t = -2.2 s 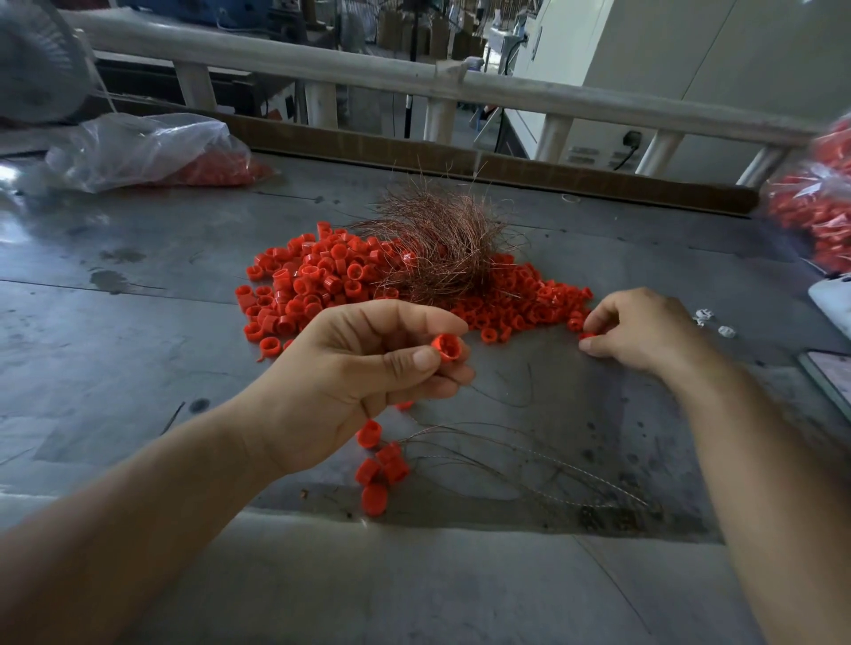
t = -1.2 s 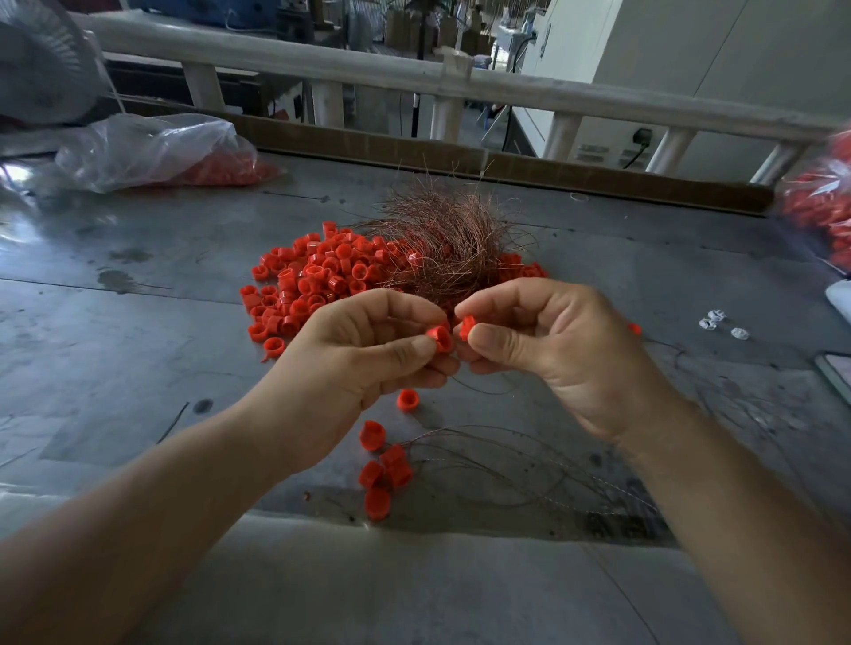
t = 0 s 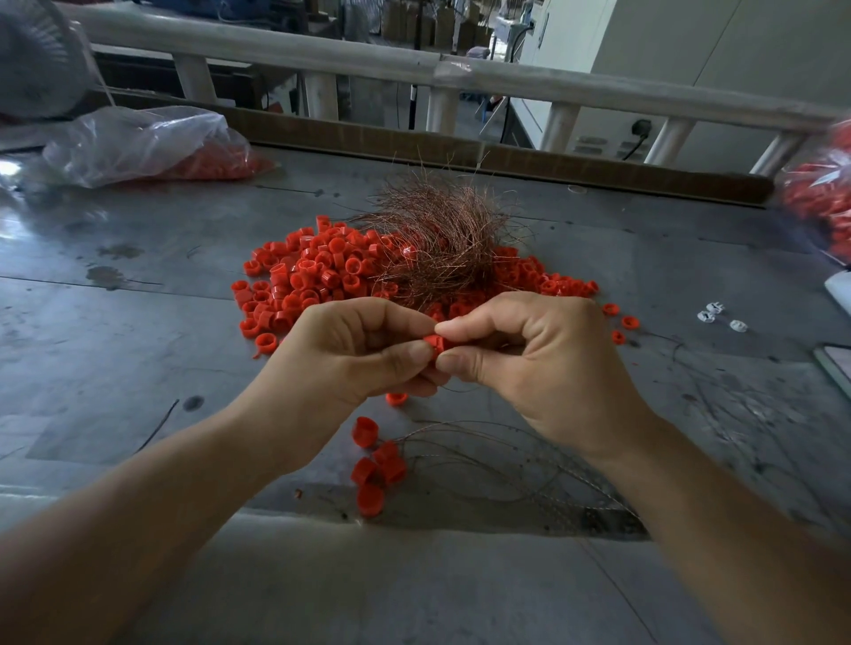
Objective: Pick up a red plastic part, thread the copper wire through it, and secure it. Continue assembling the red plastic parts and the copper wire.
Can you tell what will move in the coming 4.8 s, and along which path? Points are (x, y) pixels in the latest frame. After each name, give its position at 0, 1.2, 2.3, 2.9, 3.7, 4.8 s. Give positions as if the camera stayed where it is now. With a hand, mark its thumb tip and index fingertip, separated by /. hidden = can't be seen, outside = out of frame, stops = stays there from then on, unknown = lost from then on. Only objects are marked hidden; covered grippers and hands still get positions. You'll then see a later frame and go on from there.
red plastic cap: (432, 344) (451, 356) (391, 318) (386, 392) (392, 432) (394, 432)
small red plastic insert: (439, 343) (455, 355) hidden hidden hidden hidden
thin copper wire: hidden hidden (443, 341) (454, 380) (445, 429) (511, 445)
left hand: (433, 363)/(458, 339) (456, 368)/(470, 311) (388, 302)/(423, 258) (338, 270)/(345, 271) (342, 316)/(350, 288) (416, 338)/(418, 309)
right hand: (427, 361)/(423, 323) (417, 369)/(415, 360) (426, 361)/(427, 345) (444, 376)/(446, 385) (426, 418)/(437, 419) (504, 304)/(517, 297)

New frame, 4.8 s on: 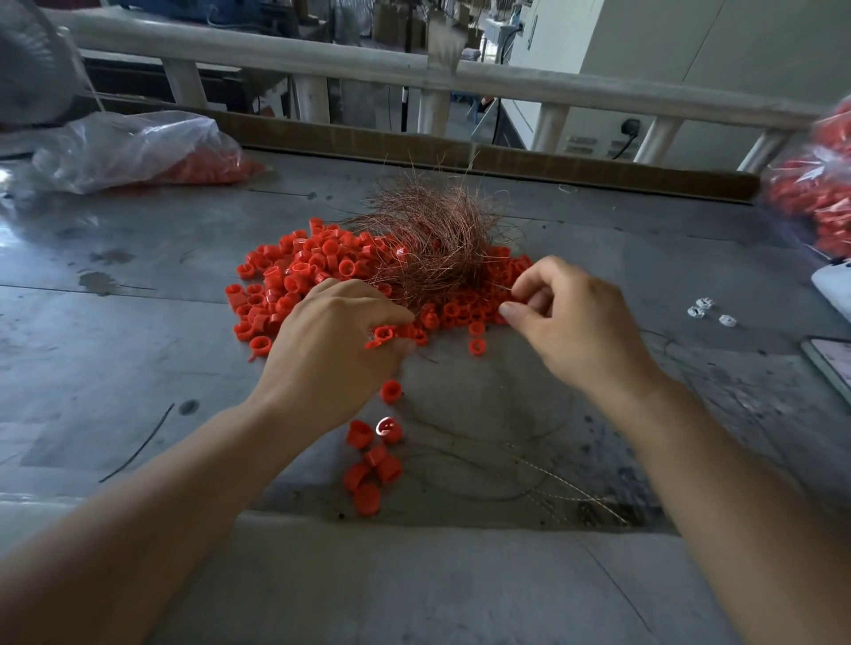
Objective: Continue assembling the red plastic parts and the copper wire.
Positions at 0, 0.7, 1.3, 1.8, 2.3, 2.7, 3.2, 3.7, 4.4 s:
red plastic cap: (406, 332) (414, 339) (423, 349) (432, 362) (442, 366) (444, 377) (438, 375) (430, 358) (418, 310)
thin copper wire: (503, 287) (520, 265) (509, 283) (542, 246) (452, 332) (455, 347) (449, 356) (448, 338) (492, 276)
left hand: (410, 338)/(412, 309) (412, 351)/(418, 327) (425, 360)/(427, 338) (436, 370)/(445, 349) (451, 373)/(461, 354) (454, 384)/(468, 365) (441, 388)/(452, 368) (443, 367)/(457, 337) (425, 364)/(438, 302)
right hand: (497, 303)/(509, 296) (535, 256)/(525, 254) (493, 289)/(495, 264) (591, 213)/(588, 211) (451, 329)/(452, 295) (456, 347)/(452, 324) (454, 353)/(451, 336) (450, 341)/(443, 335) (540, 229)/(551, 193)

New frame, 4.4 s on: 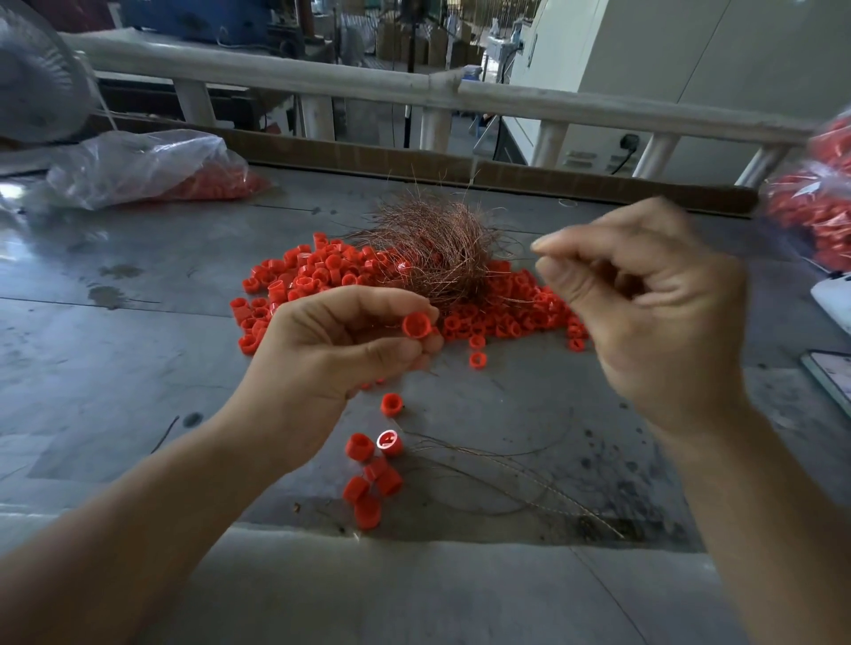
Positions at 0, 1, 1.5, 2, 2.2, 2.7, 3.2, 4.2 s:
red plastic cap: (418, 326) (434, 335) (433, 336) (426, 329) (431, 334) (429, 337) (429, 337) (432, 349)
thin copper wire: (489, 293) (451, 335) (452, 335) (453, 333) (452, 354) (468, 400) (464, 409) (467, 418)
left hand: (425, 379)/(438, 318) (413, 354)/(449, 309) (422, 360)/(449, 308) (412, 354)/(446, 309) (415, 361)/(449, 319) (419, 357)/(449, 333) (415, 360)/(448, 330) (419, 368)/(455, 341)
right hand: (536, 248)/(546, 214) (447, 339)/(447, 342) (445, 342)/(446, 343) (453, 340)/(451, 324) (437, 358)/(471, 318) (485, 319)/(505, 322) (514, 324)/(508, 293) (481, 335)/(462, 316)

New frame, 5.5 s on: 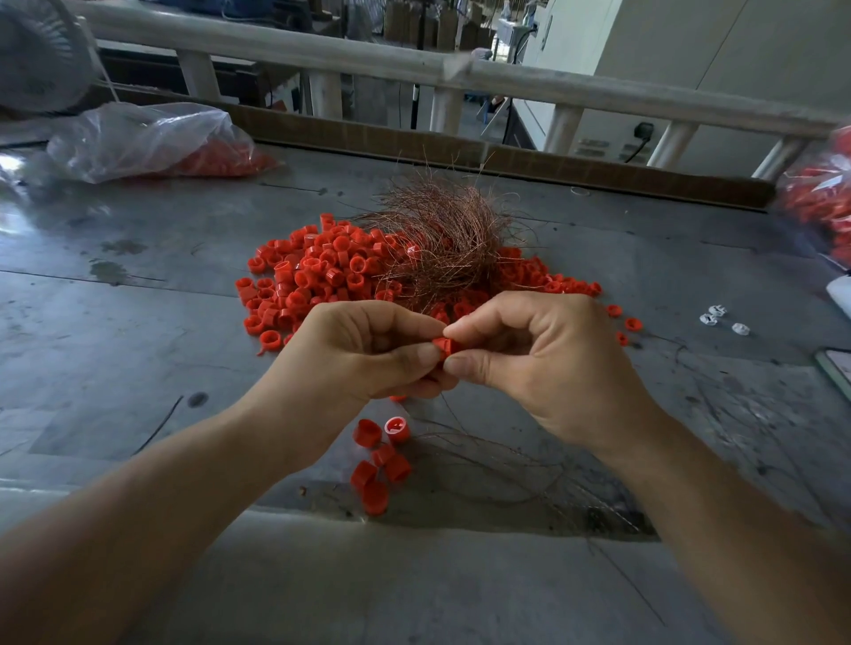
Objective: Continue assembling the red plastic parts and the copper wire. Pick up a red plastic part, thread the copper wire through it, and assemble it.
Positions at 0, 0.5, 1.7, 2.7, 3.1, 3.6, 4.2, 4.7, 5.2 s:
red plastic cap: (441, 347) (443, 346) (451, 361) (400, 334) (413, 371) (381, 434) stops
thin copper wire: (456, 419) (453, 421) hidden (446, 355) (465, 366) (439, 421) (513, 463) stops
thin copper wire: hidden hidden hidden hidden hidden hidden hidden (516, 288) (528, 260)
left hand: (440, 363)/(467, 341) (436, 362)/(466, 343) (470, 385)/(468, 277) (440, 315)/(411, 316) (355, 267)/(345, 258) (329, 297)/(330, 273) (346, 304)/(342, 307) (426, 340)/(429, 318) (435, 345)/(441, 301)
right hand: (433, 367)/(432, 340) (440, 360)/(433, 319) (430, 364)/(429, 372) (441, 368)/(443, 361) (456, 366)/(467, 373) (425, 403)/(426, 403) (450, 358)/(454, 365) (529, 288)/(525, 279) (556, 245)/(553, 242)

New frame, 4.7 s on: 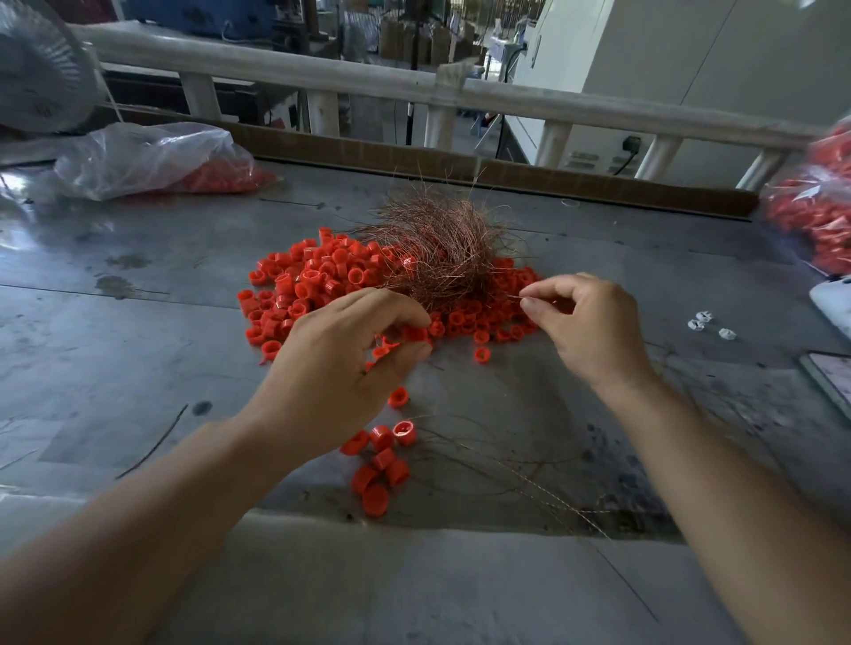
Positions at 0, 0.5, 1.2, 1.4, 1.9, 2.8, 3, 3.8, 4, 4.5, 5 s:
red plastic cap: (414, 332) (416, 335) (421, 346) (421, 346) (431, 352) (426, 327) (431, 330) (436, 324) stops
thin copper wire: (509, 297) (519, 269) (520, 273) (543, 246) (469, 298) (460, 313) (451, 326) (456, 325) stops
left hand: (423, 347)/(426, 326) (431, 351)/(437, 310) (431, 363)/(438, 336) (431, 361)/(437, 334) (449, 360)/(451, 335) (432, 365)/(438, 317) (435, 364)/(450, 316) (422, 347)/(458, 303) (425, 351)/(457, 299) (424, 355)/(455, 298) (436, 356)/(461, 299)
right hand: (521, 297)/(518, 288) (545, 255)/(542, 252) (534, 266)/(529, 238) (565, 246)/(571, 195) (481, 301)/(481, 268) (470, 307)/(468, 309) (457, 324)/(455, 326) (461, 328)/(459, 330) (464, 323)/(461, 327) (461, 321)/(458, 328) (460, 326)/(459, 333)

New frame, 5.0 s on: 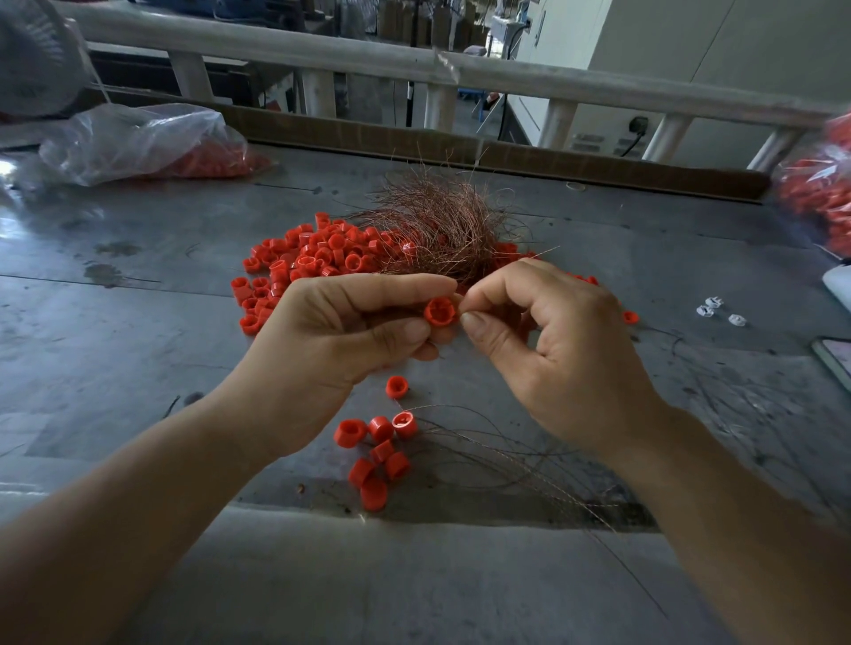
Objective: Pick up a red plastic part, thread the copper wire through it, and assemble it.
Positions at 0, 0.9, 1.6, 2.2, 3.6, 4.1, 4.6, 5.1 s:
red plastic cap: (440, 311) (435, 309) (438, 321) (439, 325) (434, 326) (427, 329) (430, 332) (434, 336)
thin copper wire: (459, 313) (461, 327) (466, 378) (469, 382) hidden hidden hidden hidden
small red plastic insert: hidden hidden hidden (579, 345) (460, 319) (441, 332) stops
left hand: (435, 345)/(462, 284) (421, 340)/(459, 294) (424, 347)/(461, 311) (423, 346)/(460, 311) (426, 349)/(450, 328) stops
right hand: (461, 313)/(459, 321) (465, 321)/(483, 295) (566, 315)/(563, 309) (580, 328)/(563, 319) (458, 352)/(448, 309) (430, 359)/(421, 316) stops

